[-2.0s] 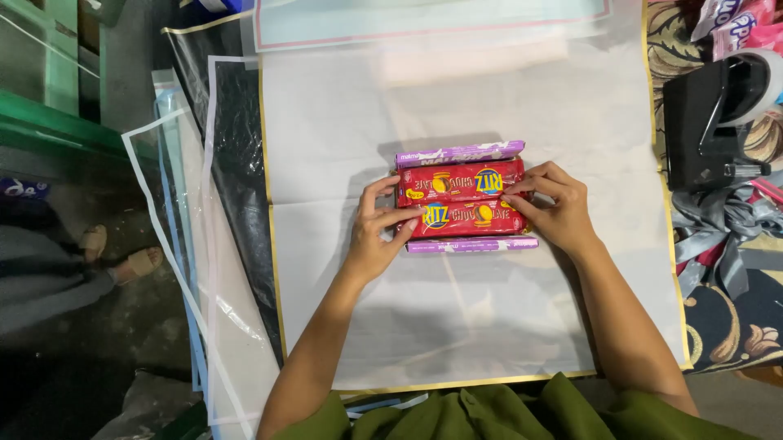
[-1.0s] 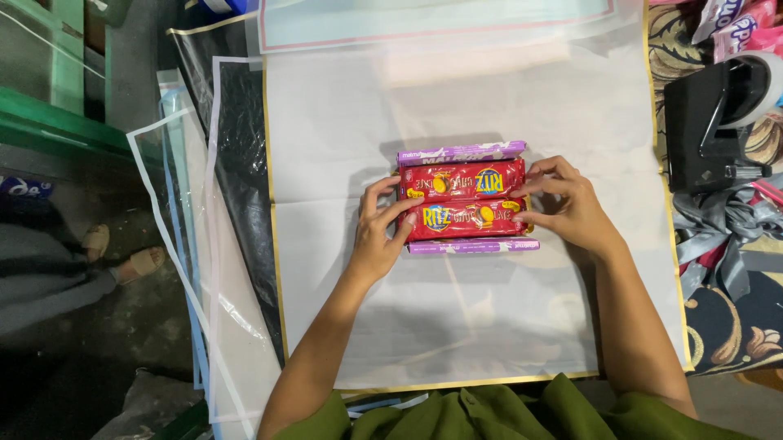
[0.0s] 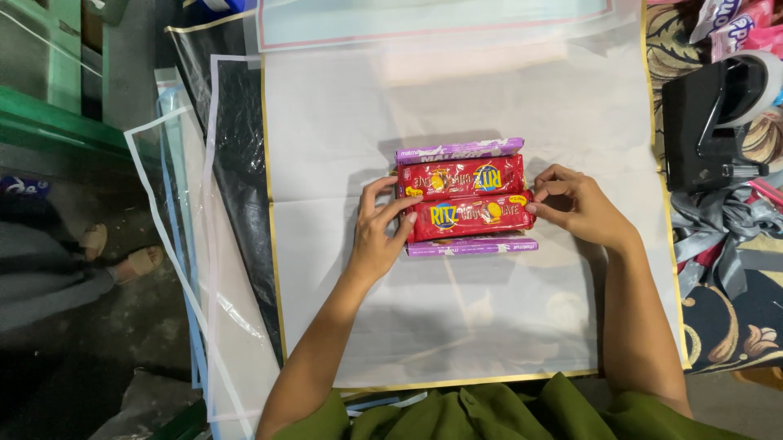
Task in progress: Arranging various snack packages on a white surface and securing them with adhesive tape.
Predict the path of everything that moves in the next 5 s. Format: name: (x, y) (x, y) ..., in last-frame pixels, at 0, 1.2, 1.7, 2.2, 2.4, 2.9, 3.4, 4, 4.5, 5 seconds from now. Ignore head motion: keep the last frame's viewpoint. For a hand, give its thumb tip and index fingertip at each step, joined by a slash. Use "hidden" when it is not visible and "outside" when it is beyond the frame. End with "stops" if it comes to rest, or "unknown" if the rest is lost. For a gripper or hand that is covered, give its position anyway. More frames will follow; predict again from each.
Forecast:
left hand: (412, 212)/(420, 198) (414, 220)/(415, 194) (440, 257)/(440, 241) (437, 249)/(436, 237) (436, 249)/(435, 238) (434, 246)/(429, 237) (415, 218)/(418, 203) (415, 220)/(424, 208) (445, 257)/(448, 229) (453, 245)/(454, 218)
right hand: (529, 211)/(533, 212) (523, 213)/(521, 176) (524, 264)/(508, 235) (522, 248)/(509, 231) (521, 247)/(509, 231) (520, 247)/(508, 231) (520, 252)/(507, 232) (520, 246)/(509, 230) (534, 198)/(527, 159) (517, 174)/(519, 133)

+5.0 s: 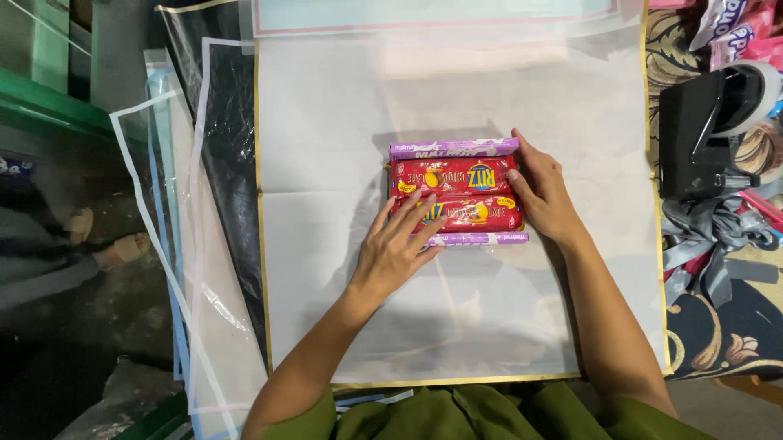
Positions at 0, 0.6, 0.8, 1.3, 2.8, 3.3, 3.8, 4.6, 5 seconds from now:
left hand: (444, 244)/(446, 217) (443, 239)/(446, 218) (442, 239)/(445, 218) (442, 244)/(446, 217) (441, 251)/(439, 229) (415, 233)/(421, 202) (406, 219)/(414, 189) (395, 213)/(398, 182) (392, 211)/(398, 182)

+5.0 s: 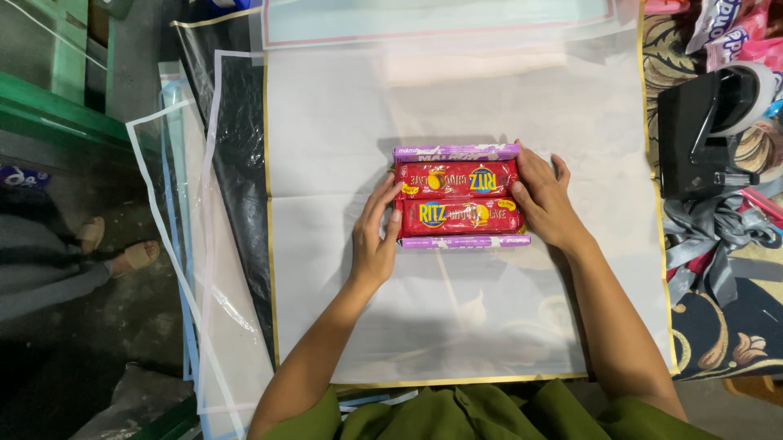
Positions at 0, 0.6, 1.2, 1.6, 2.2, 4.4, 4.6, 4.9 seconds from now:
left hand: (395, 214)/(401, 185) (389, 233)/(395, 223) (604, 310)/(613, 301) (648, 176)/(650, 170) (671, 187)/(673, 184) (703, 180)/(707, 158) stops
right hand: (511, 184)/(513, 146) (535, 175)/(535, 133) (666, 174)/(653, 165) (782, 205)/(754, 192) (767, 196)/(738, 198) outside (705, 2)/outside outside

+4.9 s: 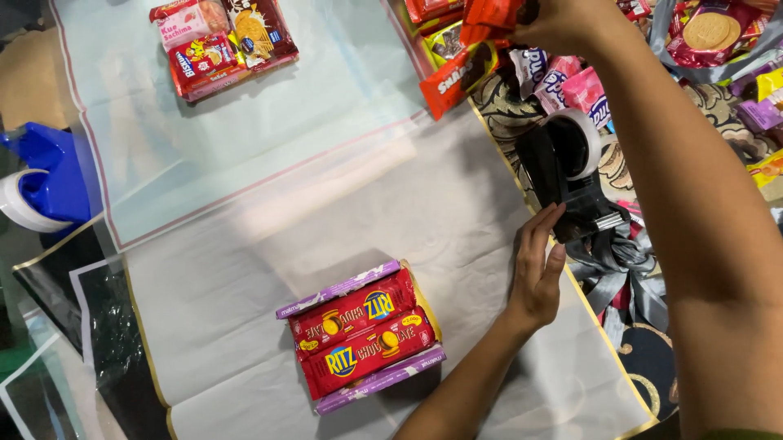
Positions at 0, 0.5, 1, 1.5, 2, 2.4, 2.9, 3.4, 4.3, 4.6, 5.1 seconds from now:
orange and yellow Snaps packet: (492, 17) (476, 214) (442, 223) (440, 238) (449, 229) (483, 215) (482, 229) (499, 228) (481, 245) (453, 279) (309, 348)
orange and yellow Snaps packet: (482, 29) (448, 229) (483, 188) (477, 212) (480, 231) (483, 245) stops
left hand: (559, 247)/(562, 208) (453, 254)/(455, 217) (419, 237)/(428, 212) (441, 239)/(413, 236) (465, 228)/(439, 215) (448, 247)/(420, 243) (453, 238)/(436, 221) (458, 236)/(443, 224) (510, 240)/(476, 227) (547, 351)/(492, 288) (265, 400)/(248, 381)
right hand: (507, 39)/(520, 27) (473, 255)/(477, 199) (470, 227)/(497, 141) (486, 206)/(475, 179) (473, 220)/(456, 209) (504, 211)/(496, 199) (488, 238)/(485, 217) (502, 237)/(491, 215) (512, 258)/(493, 231) (465, 282)/(457, 206) (352, 353)/(329, 259)

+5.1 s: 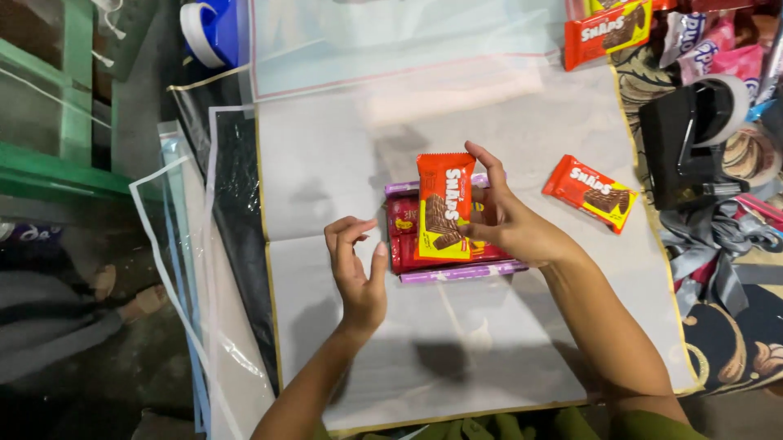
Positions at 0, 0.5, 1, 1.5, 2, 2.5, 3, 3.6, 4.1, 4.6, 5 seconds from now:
orange and yellow Snaps packet: (445, 207) (434, 217) (415, 238) (407, 244) (407, 238) (409, 233) stops
left hand: (386, 244)/(377, 224) (385, 250)/(384, 218) (398, 320)/(377, 210) (416, 292)/(409, 252) (420, 284)/(408, 245) (419, 280)/(412, 234) (409, 266)/(418, 231) (404, 258)/(417, 228) (418, 280)/(423, 266) (428, 279)/(423, 268) (421, 271)/(423, 245)
right hand: (464, 235)/(470, 145) (444, 242)/(450, 160) (429, 252)/(424, 187) (425, 241)/(426, 185) (430, 205)/(434, 176) stops

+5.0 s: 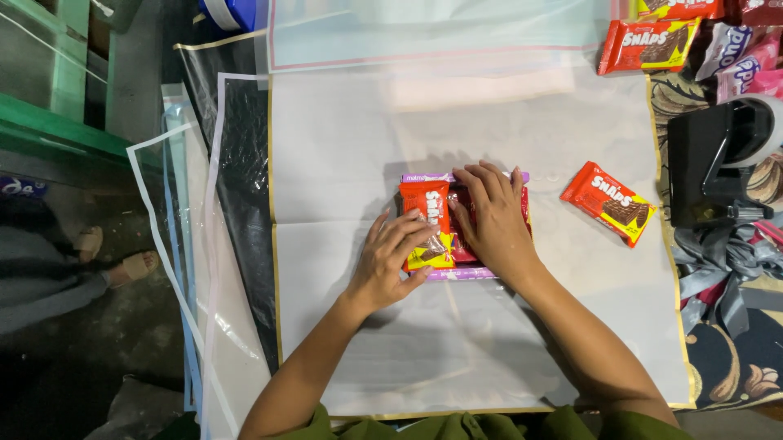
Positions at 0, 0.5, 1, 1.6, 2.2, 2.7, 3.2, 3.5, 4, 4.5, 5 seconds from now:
left hand: (434, 268)/(438, 242) (436, 274)/(443, 237) (438, 279)/(446, 248) (441, 282)/(445, 247) (439, 280)/(443, 237) (440, 282)/(444, 232) (437, 282)/(434, 223) (437, 286)/(430, 221) stops
right hand: (452, 202)/(455, 174) (452, 203)/(456, 173) (454, 205)/(456, 171) (457, 208)/(458, 171) (462, 216)/(456, 178) (462, 220)/(457, 177) (460, 228)/(459, 177) (461, 231)/(460, 177) (485, 205)/(486, 153) (772, 195)/(763, 203) (752, 188)/(756, 205)

